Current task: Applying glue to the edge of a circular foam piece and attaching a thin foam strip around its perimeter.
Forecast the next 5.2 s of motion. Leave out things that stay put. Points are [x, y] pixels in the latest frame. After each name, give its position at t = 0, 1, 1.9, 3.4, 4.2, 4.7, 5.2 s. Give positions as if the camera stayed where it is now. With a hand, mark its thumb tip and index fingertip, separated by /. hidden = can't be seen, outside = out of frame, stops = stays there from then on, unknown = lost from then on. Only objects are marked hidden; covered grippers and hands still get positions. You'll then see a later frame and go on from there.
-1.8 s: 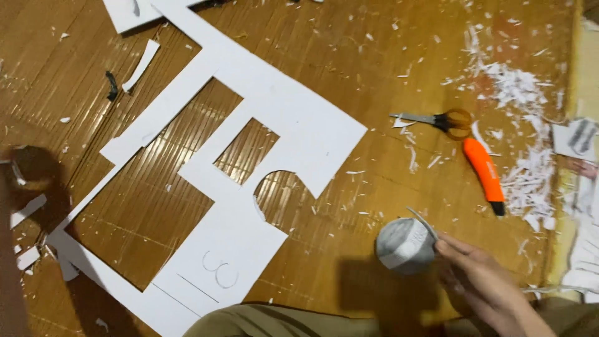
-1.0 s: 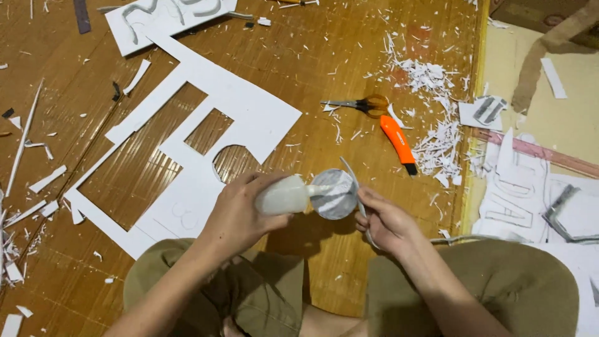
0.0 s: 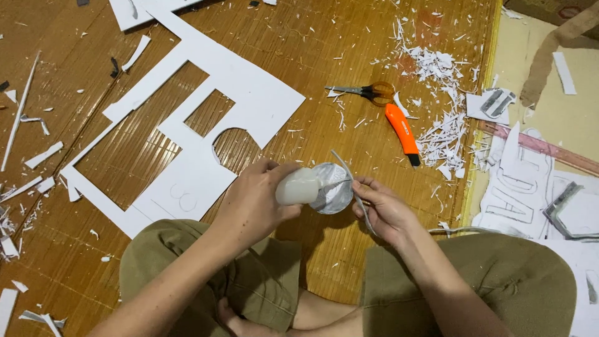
translucent glue bottle: [299, 187] [314, 184] [299, 184] [306, 184] [289, 185] [306, 186] [305, 185]
left hand: [297, 210]/[295, 170] [304, 203]/[307, 165] [291, 207]/[293, 165] [296, 208]/[297, 167] [285, 209]/[282, 166] [298, 210]/[297, 166] [297, 208]/[297, 166]

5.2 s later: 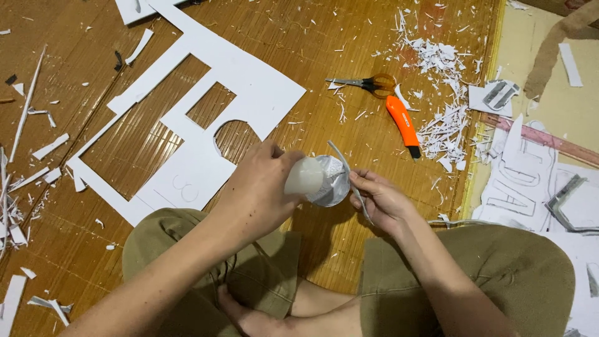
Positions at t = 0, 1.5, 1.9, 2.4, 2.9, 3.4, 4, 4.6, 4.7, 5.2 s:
grey circular foam disc: [330, 182] [326, 180] [327, 180] [328, 185] [319, 193] [325, 194] [331, 195] [328, 199] stops
long thin grey foam strip: [365, 209] [366, 207] [367, 209] [371, 211] [418, 212] [419, 209] [428, 219] stops
translucent glue bottle: [305, 177] [238, 139] [260, 147] [259, 152] stops
left hand: [298, 201]/[297, 158] [262, 155]/[231, 128] [275, 155]/[251, 139] [277, 165]/[246, 146] [284, 179]/[270, 155] [313, 190]/[309, 182] [311, 186]/[311, 183] [313, 181]/[312, 177] [313, 181]/[313, 178] [320, 186]/[312, 174]
right hand: [349, 173]/[351, 173] [349, 172]/[352, 170] [351, 173]/[350, 169] [350, 174]/[352, 168] [335, 191]/[345, 174] [335, 196]/[353, 184] [343, 187]/[370, 184] [345, 187]/[373, 189] stops

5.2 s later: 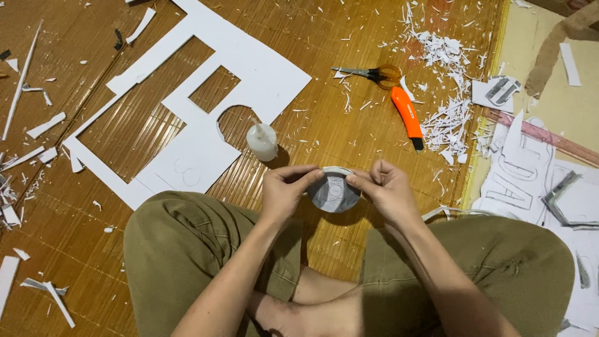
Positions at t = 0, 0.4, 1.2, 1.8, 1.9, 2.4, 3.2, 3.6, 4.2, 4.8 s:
grey circular foam disc: [334, 191] [353, 192] [350, 189] [348, 186] [346, 186] [341, 192] stops
long thin grey foam strip: [431, 213] [450, 200] [451, 191] [447, 193] [444, 198] [436, 210] [438, 213] [435, 215] stops
left hand: [325, 176]/[316, 164] [334, 188]/[337, 174] [335, 185]/[339, 175] [331, 183]/[336, 172] [330, 182]/[335, 171] [327, 183]/[331, 173] [322, 170]/[325, 160] [323, 177]/[323, 173] [325, 178]/[329, 173] [329, 177]/[330, 171]
right hand: [348, 179]/[380, 182] [362, 189]/[388, 190] [365, 191]/[362, 173] [360, 187]/[360, 175] [359, 183]/[357, 173] [346, 184]/[341, 174] [347, 173]/[345, 172] [341, 174]/[339, 172] [343, 177]/[343, 170] [346, 175]/[345, 169]

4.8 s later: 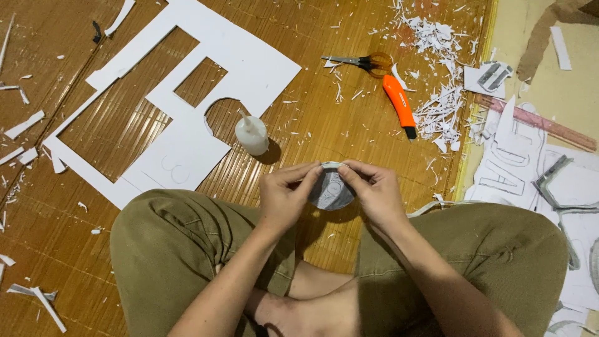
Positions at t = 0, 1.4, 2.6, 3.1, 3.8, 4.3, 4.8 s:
grey circular foam disc: [331, 187] [329, 194] [329, 199] [329, 195] [330, 190] [333, 194] [334, 202]
long thin grey foam strip: [423, 209] [428, 206] [429, 208] [426, 208] [425, 198] [427, 195] [429, 200]
left hand: [319, 171]/[320, 165] [317, 164]/[325, 157] [318, 175]/[328, 168] [324, 174]/[328, 161] [324, 176]/[325, 169] [327, 183]/[328, 174] [326, 192]/[325, 180]
right hand: [336, 169]/[335, 162] [334, 171]/[331, 167] [337, 174]/[330, 174] [327, 171]/[324, 166] [332, 180]/[328, 168] [338, 186]/[332, 172] [333, 192]/[331, 177]

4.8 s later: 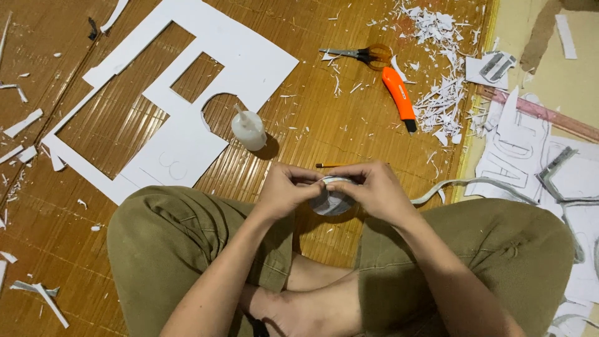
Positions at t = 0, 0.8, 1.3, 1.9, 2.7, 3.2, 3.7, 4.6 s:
long thin grey foam strip: [428, 196] [440, 194] [435, 192] [429, 197] [429, 202] [448, 202] [457, 216] [462, 219]
left hand: [325, 189]/[324, 176] [306, 176]/[313, 168] [317, 175]/[317, 165] [319, 172]/[320, 169] [321, 172]/[323, 166] [324, 175]/[326, 166] [324, 182]/[324, 179] [317, 185]/[320, 188]
right hand: [331, 189]/[329, 174] [348, 177]/[342, 171] [335, 171]/[332, 161] [326, 170]/[324, 161] [330, 170]/[328, 162] [332, 175]/[333, 166] [333, 187]/[333, 177] [331, 186]/[331, 178]

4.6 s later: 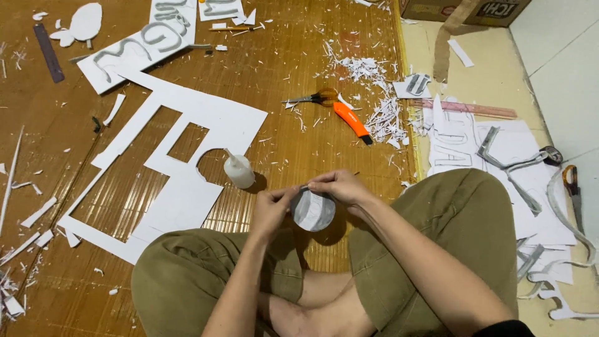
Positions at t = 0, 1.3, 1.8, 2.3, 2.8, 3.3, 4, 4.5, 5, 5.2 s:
grey circular foam disc: [313, 209] [320, 220] [318, 218] [316, 212] [312, 202] [313, 202] [316, 209] [315, 210] [313, 205] [312, 202]
long thin grey foam strip: [408, 185] [417, 182] [415, 184] [404, 184] [390, 176] [391, 179] [394, 184] [390, 186] [389, 177] [388, 181]
left hand: [297, 190]/[301, 193] [302, 203]/[303, 209] [302, 202]/[303, 200] [297, 200]/[301, 196] [300, 196]/[300, 192] [301, 191]/[302, 186] [300, 201]/[301, 198] [302, 200]/[302, 196] [299, 197]/[299, 193] [296, 196]/[296, 199]
right hand: [308, 189]/[308, 185] [311, 197]/[312, 194] [310, 194]/[310, 192] [314, 191]/[307, 187] [309, 193]/[304, 186] [307, 190]/[303, 184] [311, 195]/[306, 189] [309, 195]/[307, 189] [289, 163]/[295, 157] [255, 181]/[262, 150]

